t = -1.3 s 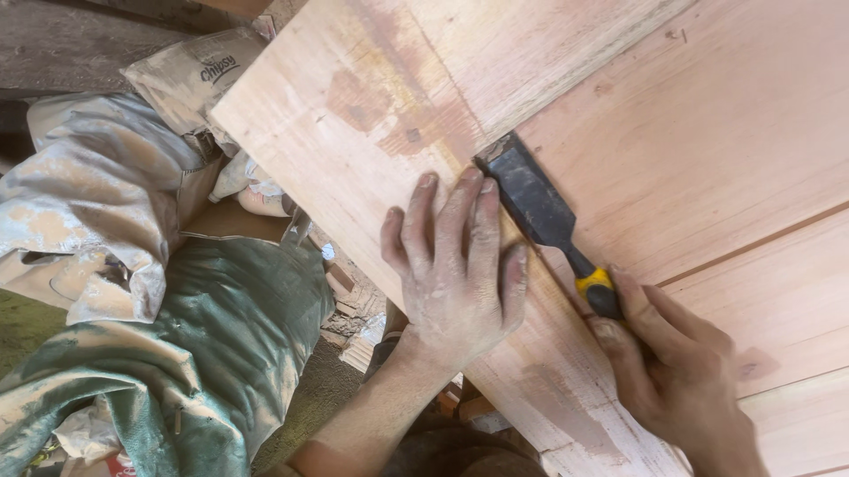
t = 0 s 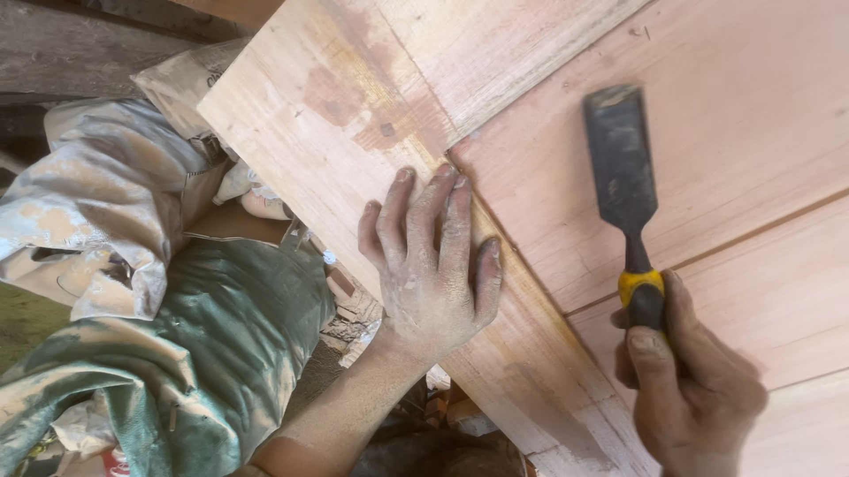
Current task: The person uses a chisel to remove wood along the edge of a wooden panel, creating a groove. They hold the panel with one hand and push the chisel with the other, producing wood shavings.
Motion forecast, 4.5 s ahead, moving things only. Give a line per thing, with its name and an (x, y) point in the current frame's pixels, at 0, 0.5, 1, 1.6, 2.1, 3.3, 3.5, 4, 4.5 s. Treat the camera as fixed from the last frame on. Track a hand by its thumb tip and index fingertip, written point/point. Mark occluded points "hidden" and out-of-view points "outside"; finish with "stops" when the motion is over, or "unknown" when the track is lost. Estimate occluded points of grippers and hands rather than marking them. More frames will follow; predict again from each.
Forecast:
chisel with yellow and black handle: (634, 245) (578, 260) (683, 258) (595, 239) (640, 269) (625, 226) (629, 216) (518, 275) (667, 189)
left hand: (489, 244)/(453, 181) (501, 251)/(486, 185) (503, 249)/(488, 185) (502, 251)/(487, 183) (505, 250)/(484, 184) outside outside outside outside
right hand: (639, 329)/(657, 278) (622, 350)/(633, 292) (698, 353)/(697, 290) (625, 309)/(625, 250) (667, 364)/(690, 300) (658, 242)/(623, 252) (662, 219)/(633, 233) (518, 243)/(491, 270) (688, 230)/(661, 206)

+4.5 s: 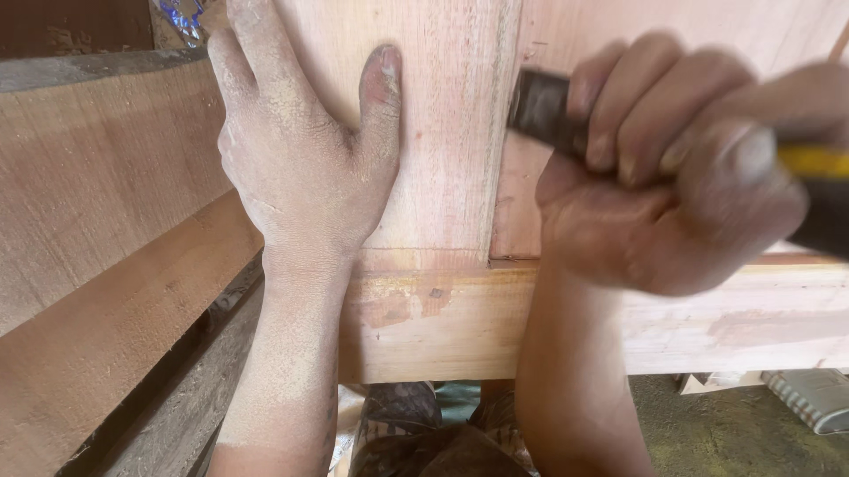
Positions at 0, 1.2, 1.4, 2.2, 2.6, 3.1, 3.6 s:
chisel with yellow and black handle: (690, 148) (663, 149) (675, 182) (658, 218) (744, 211) (717, 208) (726, 351)
left hand: (377, 75)/outside (360, 49)/outside (362, 51)/outside (374, 53)/outside (373, 52)/outside (403, 171)/(336, 116) (548, 358)/(553, 349)
right hand: (757, 172)/(701, 169) (812, 164)/(817, 159) (793, 194)/(808, 189) (764, 235)/(794, 219) outside (832, 233)/outside outside

